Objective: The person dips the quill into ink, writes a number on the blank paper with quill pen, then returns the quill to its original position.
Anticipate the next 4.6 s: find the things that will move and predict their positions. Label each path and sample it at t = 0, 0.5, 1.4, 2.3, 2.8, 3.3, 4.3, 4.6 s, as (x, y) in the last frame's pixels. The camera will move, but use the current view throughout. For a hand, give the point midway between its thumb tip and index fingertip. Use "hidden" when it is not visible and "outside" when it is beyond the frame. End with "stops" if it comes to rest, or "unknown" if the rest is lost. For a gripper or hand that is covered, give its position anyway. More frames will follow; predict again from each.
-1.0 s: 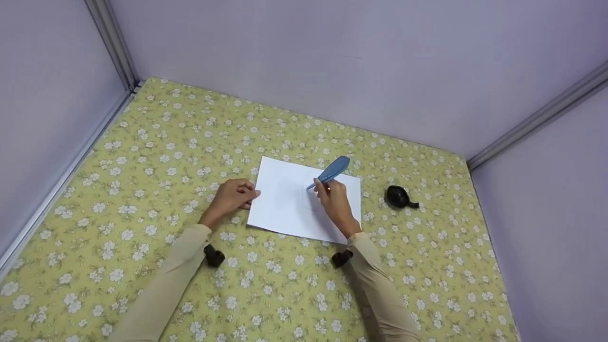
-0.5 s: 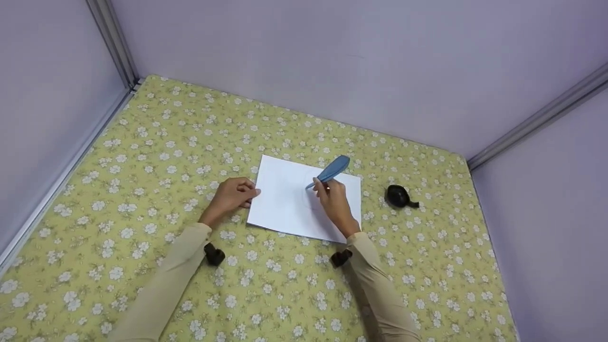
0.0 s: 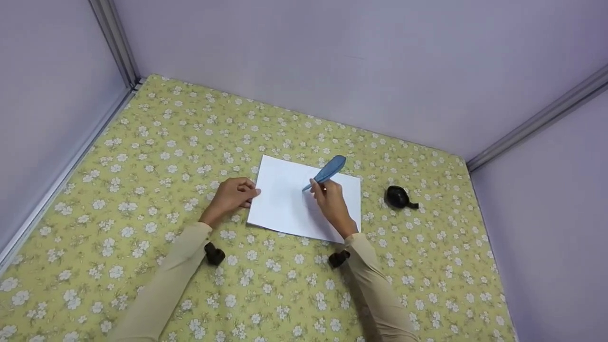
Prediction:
blue feather quill pen: (326, 173) (325, 173) (333, 184) (343, 197) (346, 201) (353, 202) (367, 208) (371, 210)
right hand: (311, 182) (311, 182) (322, 176) (333, 181) (341, 183) (346, 184) (361, 191) (368, 193)

